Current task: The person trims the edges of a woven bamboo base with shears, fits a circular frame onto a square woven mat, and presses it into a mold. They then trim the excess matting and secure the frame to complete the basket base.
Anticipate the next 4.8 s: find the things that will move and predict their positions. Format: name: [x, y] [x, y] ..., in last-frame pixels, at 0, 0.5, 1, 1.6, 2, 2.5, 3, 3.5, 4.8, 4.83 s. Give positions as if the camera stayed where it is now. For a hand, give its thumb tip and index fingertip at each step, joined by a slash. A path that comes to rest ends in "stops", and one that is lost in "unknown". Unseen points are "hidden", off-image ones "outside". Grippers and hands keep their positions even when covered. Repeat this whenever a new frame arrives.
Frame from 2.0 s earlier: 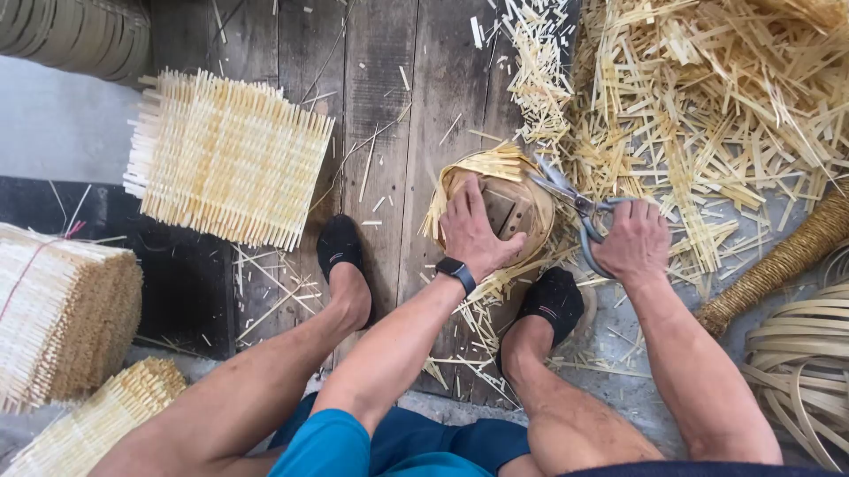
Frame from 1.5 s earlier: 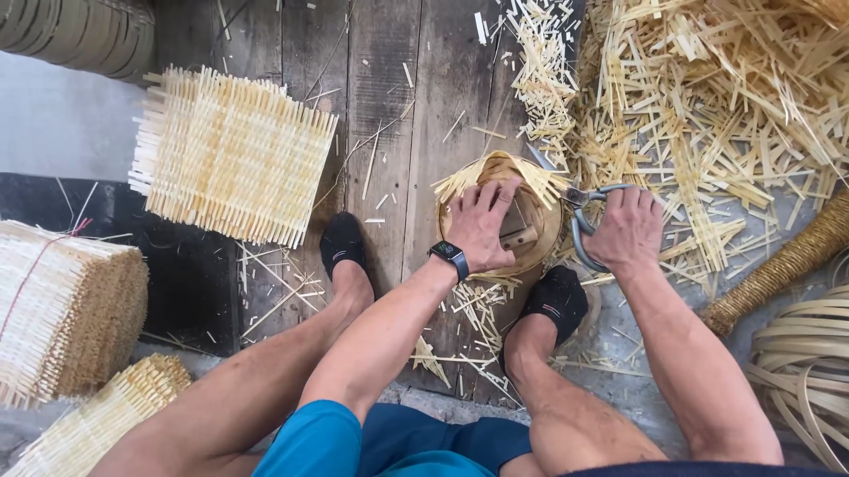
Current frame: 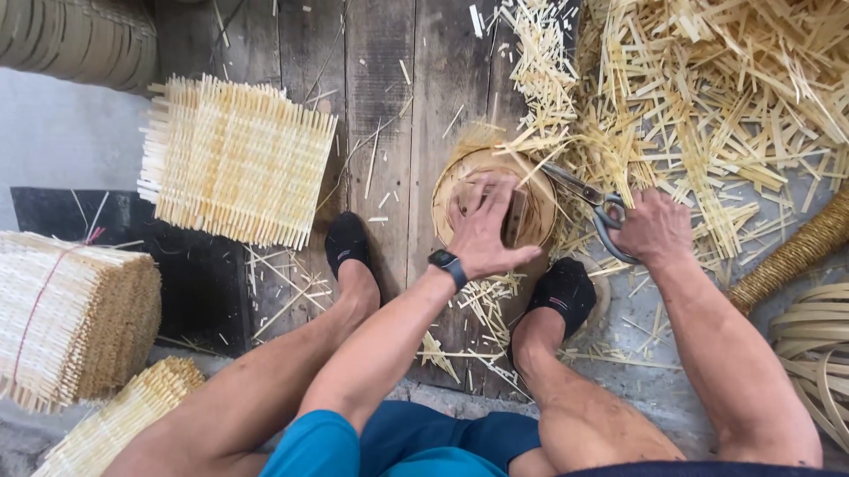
metal shears: [593, 197] [585, 191] [576, 182] [623, 203] [682, 185] stops
round wooden mold: [497, 207] [502, 211] [505, 207] [503, 214] [505, 220] [506, 224] [509, 220] [496, 205] [618, 213] [615, 211]
round woven basket base: [495, 205] [501, 211] [503, 207] [501, 214] [507, 220] [507, 223] [510, 222] [496, 207] [481, 158] [474, 119]
left hand: [522, 257]/[521, 180] [504, 250]/[539, 209] [532, 236]/[501, 172] [507, 255]/[527, 189] [518, 157]/[503, 158] [479, 150]/[473, 146] [453, 207]/[451, 205] [468, 244]/[472, 236] [432, 193]/[444, 198] [426, 170]/[436, 173]
right hand: [604, 215]/[637, 208] [590, 206]/[626, 192] [581, 199]/[624, 181] [626, 208]/[645, 214] [590, 218]/[613, 210] [558, 238]/[564, 236] [566, 235]/[561, 235] [544, 237]/[543, 239] [632, 241]/[653, 187] [627, 242]/[649, 190]

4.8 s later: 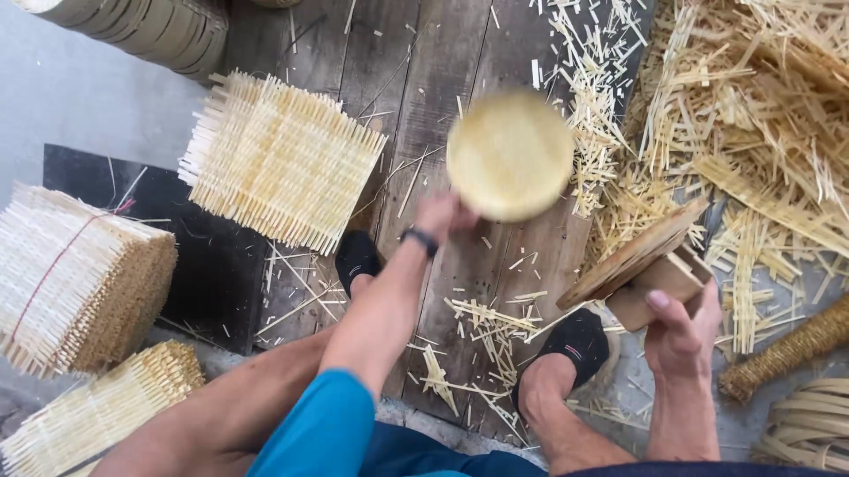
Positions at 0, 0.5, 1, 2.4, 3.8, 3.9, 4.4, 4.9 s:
round wooden mold: [641, 265] [539, 230] [521, 223] hidden hidden hidden hidden hidden
woven bamboo mat: [287, 163] [287, 163] [280, 149] [519, 222] stops
bamboo hoop: hidden hidden hidden hidden [579, 353] [584, 356] [558, 215] [533, 220]
left hand: [455, 194]/[463, 199] [481, 211]/[483, 206] [351, 189]/[331, 155] [417, 195]/[399, 179] [583, 202]/[554, 269] [567, 197]/[548, 261] [455, 163]/[482, 180] [438, 163]/[446, 187]
right hand: [657, 297]/[677, 251] [596, 255]/[566, 235] [590, 256]/[589, 246] outside [567, 258]/[567, 247] [565, 255]/[562, 244] [573, 300]/[578, 290] [619, 208]/[611, 190]

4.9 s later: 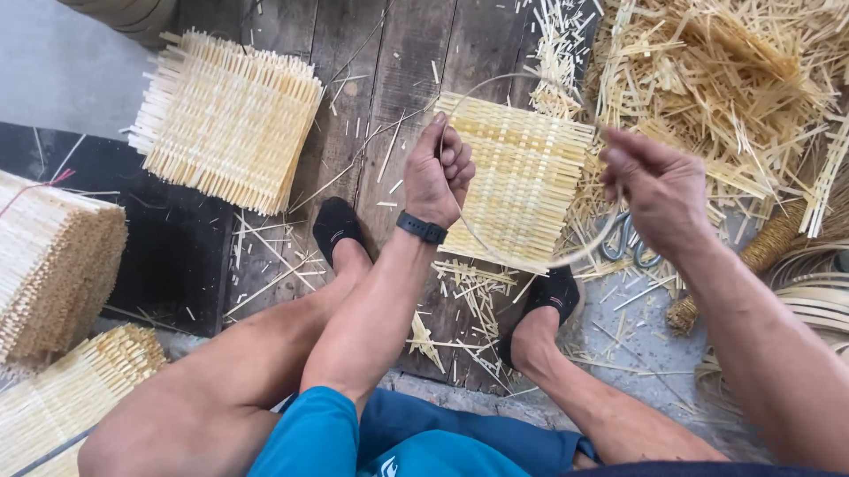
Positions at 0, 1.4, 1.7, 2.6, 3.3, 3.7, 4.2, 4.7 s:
woven bamboo mat: [512, 182] [512, 182] [512, 182] [522, 172] [518, 161] [525, 152] [500, 184] [498, 183]
bamboo hoop: [531, 170] [495, 183] [494, 182] [507, 188] [507, 175] [511, 166] [499, 197] [494, 193]
left hand: [435, 114]/[443, 140] [437, 169]/[430, 163] [436, 173]/[429, 167] [508, 126]/[510, 126] [511, 118]/[499, 130] [514, 109]/[510, 109] [508, 123]/[495, 134] [506, 136]/[494, 133]
right hand: [612, 153]/[602, 138] [553, 193]/[563, 185] [554, 197]/[562, 192] [457, 241]/[473, 188] [470, 252]/[472, 189] [476, 223]/[475, 172] [532, 131]/[529, 132] [607, 129]/[593, 134]

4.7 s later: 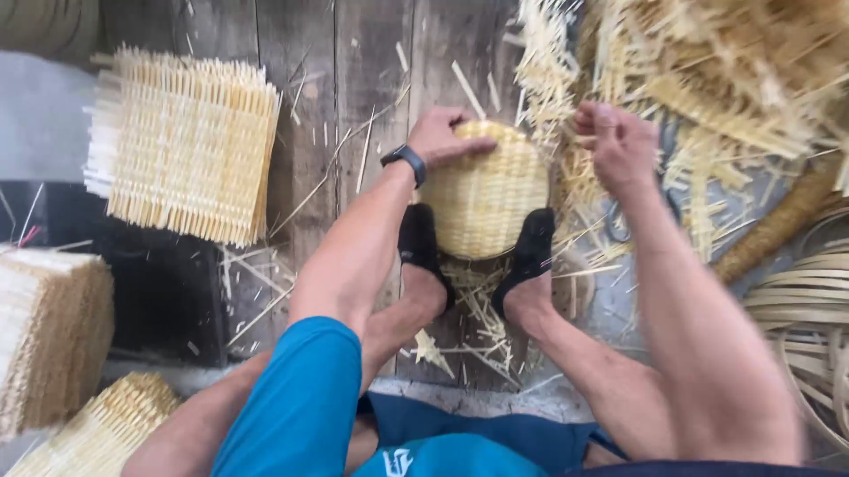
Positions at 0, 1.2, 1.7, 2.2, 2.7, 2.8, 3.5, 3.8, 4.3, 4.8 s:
metal shears: [662, 179] [652, 224] [596, 230] [587, 205] [582, 194] [576, 193] [588, 193] [580, 190] [592, 203] [582, 189]
round wooden mold: hidden [500, 179] [494, 201] [506, 205] [514, 198] [517, 204] [516, 200] [514, 205] stops
woven bamboo mat: [484, 189] [498, 179] [490, 204] [502, 209] [510, 201] [514, 204] [509, 200] [511, 203] [508, 204] [507, 208]
bamboo hoop: [484, 196] [493, 181] [490, 204] [500, 207] [510, 201] [514, 204] [508, 201] [510, 204] stops
left hand: [488, 134]/[475, 131] [509, 215]/[473, 140] [503, 225]/[479, 155] [522, 230]/[507, 164] [536, 242]/[531, 172] [539, 236]/[531, 170] [504, 238]/[526, 168] [493, 238]/[542, 183] [519, 252]/[520, 177] [511, 247]/[493, 168]
right hand: [598, 113]/[583, 117] [608, 257]/[609, 266] [564, 246]/[570, 252] [604, 222]/[619, 217] [585, 218]/[612, 208] [574, 219]/[612, 205] [606, 205]/[623, 206] [599, 208]/[619, 203] [602, 209]/[619, 207] [600, 212]/[617, 199]

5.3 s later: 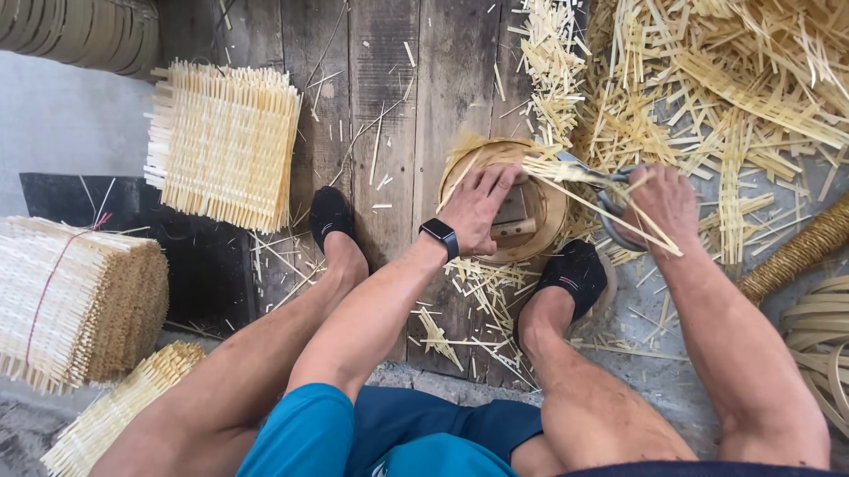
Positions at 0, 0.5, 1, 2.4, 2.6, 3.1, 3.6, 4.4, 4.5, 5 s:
metal shears: [601, 182] [594, 193] [591, 194] [594, 184] [690, 155] [700, 171] stops
left hand: [489, 246]/[520, 167] [515, 244]/[514, 162] [501, 248]/[524, 170] [510, 255]/[547, 204] [524, 236]/[548, 183] [531, 154]/[520, 150] [459, 178]/[452, 176] [477, 236]/[481, 236] [472, 232]/[474, 228] [448, 199]/[461, 216]
right hand: [621, 201]/[642, 188] [595, 203]/[630, 178] [603, 198]/[630, 185] [607, 189]/[634, 180] [654, 171]/[689, 190] [564, 211]/[572, 204] [560, 224]/[568, 218] [552, 241]/[549, 241] [552, 241]/[551, 241] [492, 230]/[541, 210]

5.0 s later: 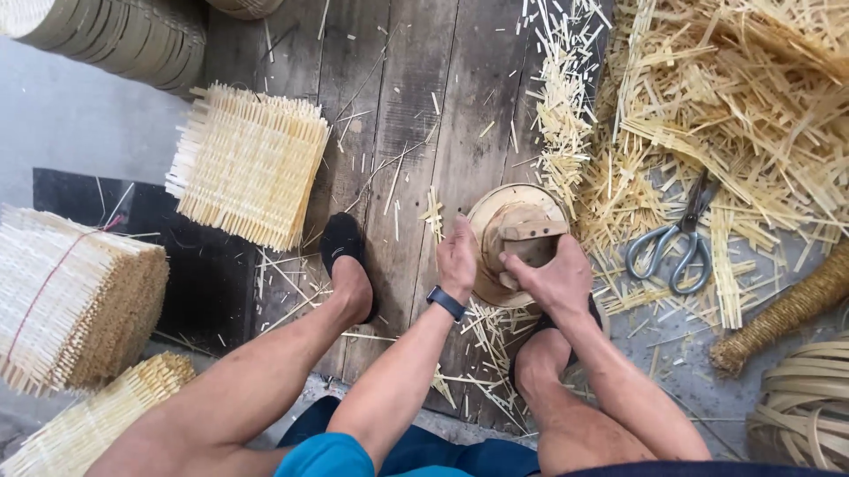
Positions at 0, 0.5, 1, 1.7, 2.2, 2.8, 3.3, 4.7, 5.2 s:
round wooden mold: [523, 240] [510, 251] [597, 257] [521, 230] [530, 214] hidden hidden hidden hidden
woven bamboo mat: [511, 244] [507, 257] [498, 163] hidden hidden hidden hidden hidden hidden
bamboo hoop: [511, 244] [507, 257] [498, 163] hidden hidden hidden hidden hidden hidden
woven bamboo mat: [251, 167] [251, 167] [251, 167] [251, 167] [259, 159] [529, 200] [520, 203] [522, 211] [522, 211]
bamboo hoop: hidden hidden hidden hidden hidden hidden hidden [612, 267] [590, 306]
left hand: [464, 227]/[473, 244] [440, 239]/[461, 243] [453, 189]/[452, 189] [423, 201]/[420, 189] [290, 164]/[278, 146] [472, 238]/[464, 209] [452, 213]/[447, 203] [550, 182]/[561, 193] [543, 213]/[544, 240]
right hand: [507, 259]/[553, 246] [494, 271]/[541, 243] [582, 277]/[619, 250] [556, 257]/[548, 254] [563, 259]/[556, 268] [574, 238]/[581, 228] [579, 240]/[593, 229] [631, 347]/[633, 308] [578, 239]/[570, 225]

